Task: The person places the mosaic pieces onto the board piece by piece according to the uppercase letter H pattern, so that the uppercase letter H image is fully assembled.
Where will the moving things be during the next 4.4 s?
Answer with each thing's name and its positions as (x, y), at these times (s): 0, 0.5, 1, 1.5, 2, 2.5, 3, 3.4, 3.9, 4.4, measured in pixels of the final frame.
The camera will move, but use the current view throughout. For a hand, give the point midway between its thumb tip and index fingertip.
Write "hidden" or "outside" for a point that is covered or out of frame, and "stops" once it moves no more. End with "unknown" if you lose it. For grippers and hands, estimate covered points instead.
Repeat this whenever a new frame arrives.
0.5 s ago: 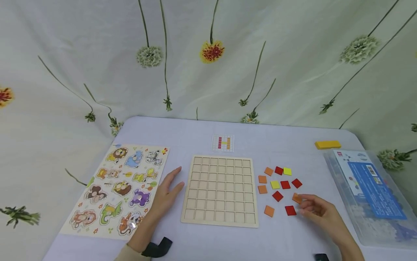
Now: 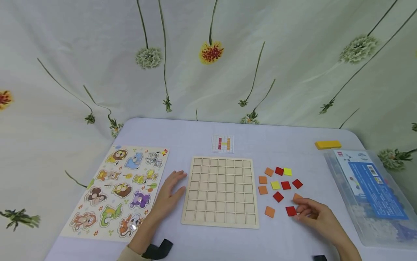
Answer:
red square tile: (291, 211) (291, 211) (290, 212) (295, 208) (278, 177) (243, 163) (219, 165) (214, 169) stops
right hand: (284, 206) (284, 209) (284, 211) (287, 207) (272, 178) (237, 164) (213, 166) (208, 169) (207, 171) (232, 166)

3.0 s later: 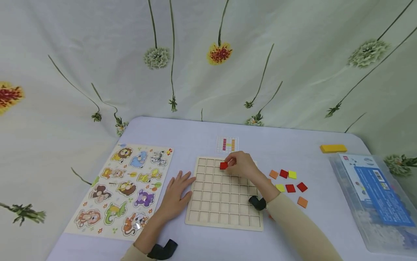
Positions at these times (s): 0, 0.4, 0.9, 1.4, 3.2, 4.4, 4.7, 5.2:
red square tile: (302, 187) (302, 187) (302, 187) (302, 187) (302, 187) (310, 183) (304, 176) (271, 165)
right hand: (217, 166) (212, 170) (212, 171) (237, 167) (295, 187) (302, 184) (297, 177) (265, 165)

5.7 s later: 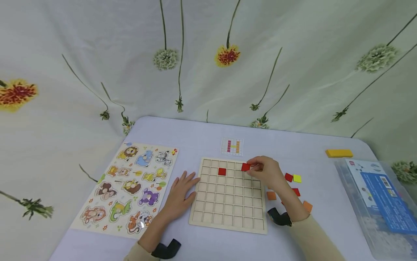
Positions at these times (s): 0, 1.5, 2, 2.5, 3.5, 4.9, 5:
red square tile: (246, 167) (221, 180) stops
right hand: (239, 168) (215, 181) (224, 174) (272, 171) (289, 188) stops

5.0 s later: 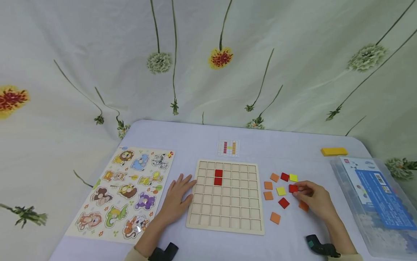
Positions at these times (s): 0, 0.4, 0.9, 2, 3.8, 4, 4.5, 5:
red square tile: (293, 188) (293, 181) (266, 175) (218, 186) (217, 190) stops
right hand: (286, 189) (286, 183) (259, 176) (212, 188) (259, 165) (275, 162) (281, 167) (276, 174)

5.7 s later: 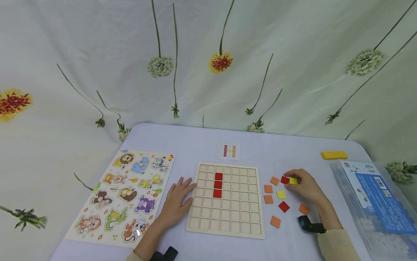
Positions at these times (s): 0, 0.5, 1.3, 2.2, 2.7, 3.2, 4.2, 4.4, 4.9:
red square tile: (285, 180) (285, 179) (293, 171) (260, 173) (230, 186) (220, 198) (216, 203) stops
right hand: (276, 180) (278, 181) (285, 172) (254, 174) (224, 187) (213, 200) (212, 202) (218, 200) (260, 193)

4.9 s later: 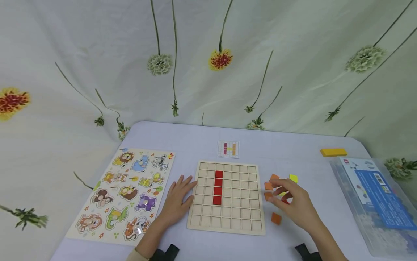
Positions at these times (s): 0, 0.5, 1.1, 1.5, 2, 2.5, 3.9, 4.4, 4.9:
red square tile: (284, 204) (284, 204) (284, 204) (284, 203) (284, 203) (286, 200) (232, 198) (218, 208) (216, 210)
right hand: (260, 190) (284, 190) (277, 200) (276, 203) (276, 204) (278, 202) (226, 199) (211, 209) (209, 211)

